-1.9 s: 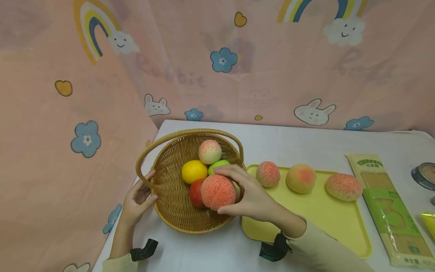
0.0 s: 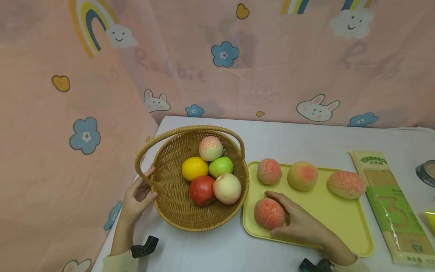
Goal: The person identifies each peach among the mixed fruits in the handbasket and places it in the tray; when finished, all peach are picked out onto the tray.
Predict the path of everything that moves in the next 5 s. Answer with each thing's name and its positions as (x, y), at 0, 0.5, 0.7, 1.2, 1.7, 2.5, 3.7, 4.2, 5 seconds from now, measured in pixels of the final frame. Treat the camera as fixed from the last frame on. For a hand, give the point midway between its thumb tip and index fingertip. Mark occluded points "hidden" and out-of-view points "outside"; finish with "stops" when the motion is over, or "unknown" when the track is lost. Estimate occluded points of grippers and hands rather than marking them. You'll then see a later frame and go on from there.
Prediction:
pink and cream speckled peach: (211, 148) (211, 148) (211, 148) (211, 148) (209, 148) (209, 150) (207, 151) (205, 152) (195, 154)
right hand: (272, 209) (270, 189) (260, 186) (224, 166) (208, 144) (210, 141) (210, 145) (208, 148) (202, 151)

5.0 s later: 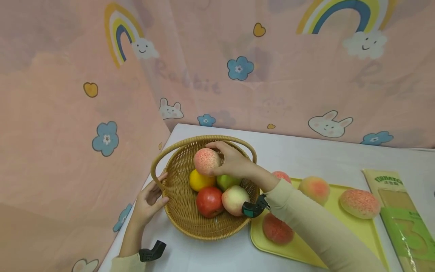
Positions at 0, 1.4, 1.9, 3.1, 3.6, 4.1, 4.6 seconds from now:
pink and cream speckled peach: (207, 162) (300, 207) (317, 230) (319, 238) stops
right hand: (214, 159) (310, 205) (325, 225) (266, 198) (238, 198) (240, 202) (240, 201)

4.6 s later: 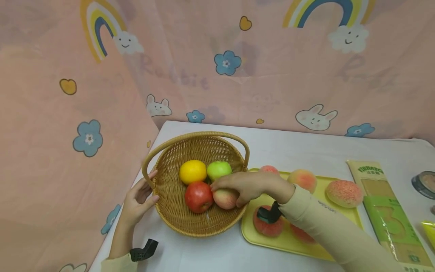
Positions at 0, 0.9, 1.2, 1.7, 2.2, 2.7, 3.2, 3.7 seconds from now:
large pink and cream peach: (226, 196) (223, 197) (221, 199) (218, 193) (234, 192) (291, 196) (349, 215) (350, 236)
right hand: (231, 197) (226, 195) (224, 198) (222, 191) (241, 187) (301, 192) (361, 211) (357, 226)

